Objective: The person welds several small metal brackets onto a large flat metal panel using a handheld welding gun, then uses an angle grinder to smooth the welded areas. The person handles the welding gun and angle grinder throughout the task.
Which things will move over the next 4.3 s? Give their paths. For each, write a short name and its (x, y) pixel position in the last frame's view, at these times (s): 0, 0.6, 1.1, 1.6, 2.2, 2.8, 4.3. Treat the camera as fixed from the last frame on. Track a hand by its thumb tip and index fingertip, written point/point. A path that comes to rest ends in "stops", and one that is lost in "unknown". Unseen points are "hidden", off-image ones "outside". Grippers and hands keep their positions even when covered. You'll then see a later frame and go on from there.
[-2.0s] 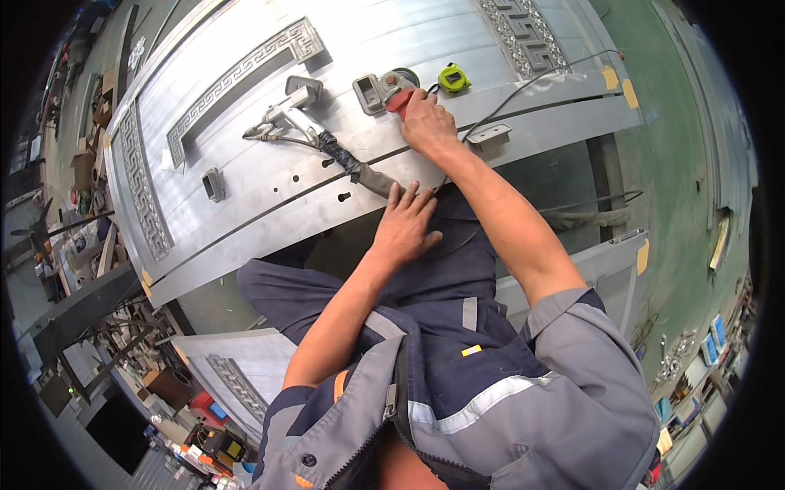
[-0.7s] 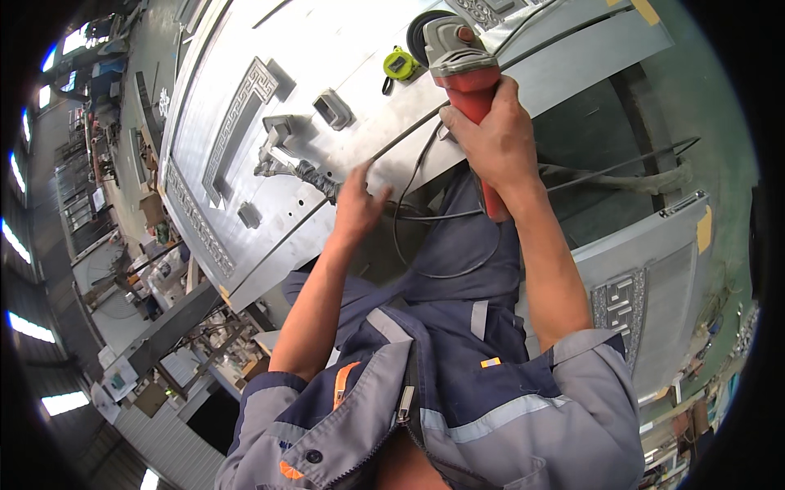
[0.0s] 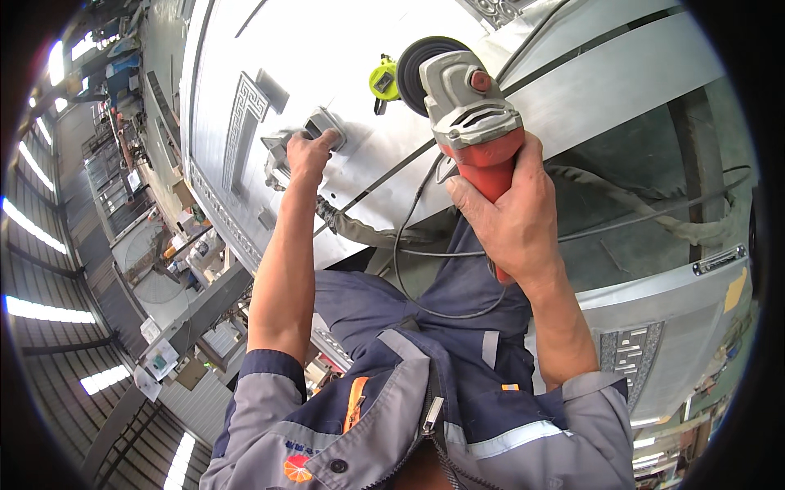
red angle grinder: (487, 165) (455, 187) (409, 240) (400, 263) (393, 267) (357, 201) (370, 217)
handheld welding gun: (280, 175) (280, 175) (280, 175) (280, 175) (280, 175) (279, 220) (292, 263)
left hand: (334, 132)/(323, 141) (361, 194)/(341, 178) (433, 343)/(378, 301) (413, 344)/(372, 325) (392, 325)/(363, 273) (339, 197)/(342, 199) (334, 242)/(336, 243)
right hand: (454, 181)/(497, 135) (421, 193)/(452, 150) (381, 228)/(402, 208) (380, 257)/(395, 247) (362, 257)/(384, 244) (330, 191)/(352, 189) (338, 197)/(360, 191)

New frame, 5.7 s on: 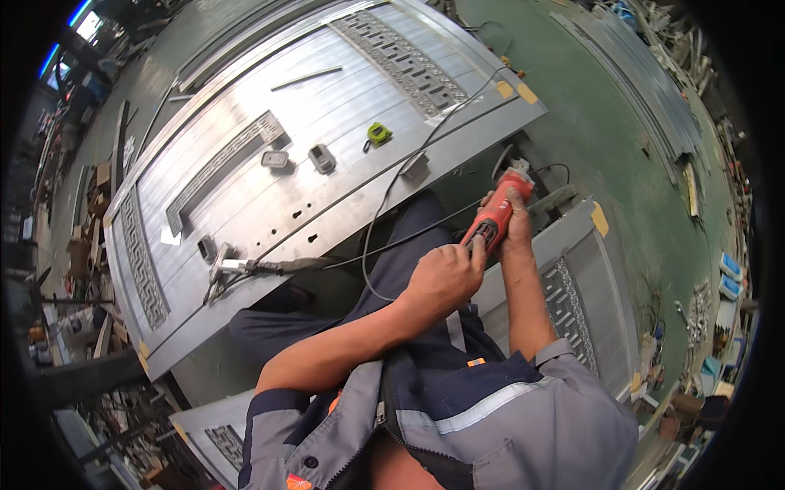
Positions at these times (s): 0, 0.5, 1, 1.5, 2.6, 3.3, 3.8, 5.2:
red angle grinder: (500, 208) (499, 208) (468, 183) (467, 106) (445, 94) (442, 103) hidden (371, 117)
U-shaped patterned metal door handle: (218, 162) (218, 162) (218, 162) (218, 162) (218, 162) (218, 162) (208, 173) (248, 210)
left hand: (465, 266)/(474, 236) (480, 277)/(471, 244) (476, 246)/(453, 216) (257, 325)/(237, 317) (255, 328)/(235, 332) (255, 319)/(241, 324) (258, 313)/(244, 318) (253, 301)/(248, 309)
right hand: (511, 186)/(495, 191) (516, 189)/(498, 187) (465, 189)/(464, 191) (466, 120)/(470, 118) (456, 106)/(465, 104) (446, 99)/(456, 84) (248, 153)/(224, 137) (282, 201)/(265, 182)

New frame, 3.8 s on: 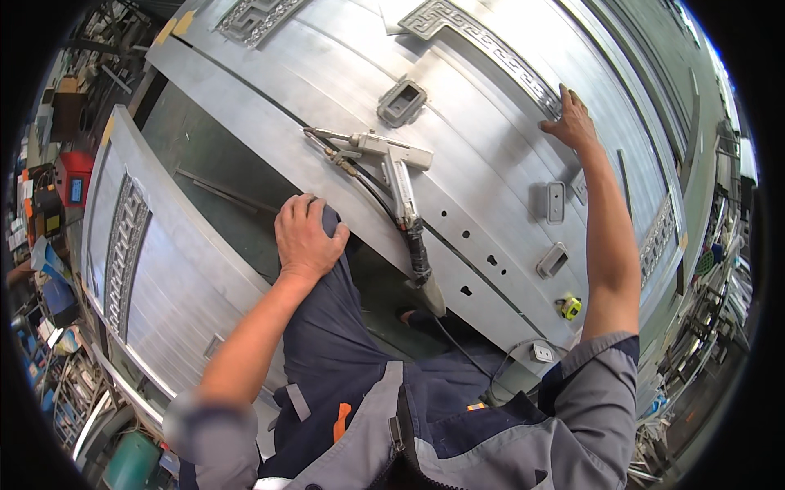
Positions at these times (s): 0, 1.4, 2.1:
U-shaped patterned metal door handle: (515, 65) (485, 162) (500, 159)
left hand: (339, 225)/(320, 200) (355, 213)/(336, 200) (358, 210)/(336, 190)
right hand: (545, 125)/(564, 85) (498, 205)/(520, 175) (513, 205)/(531, 176)

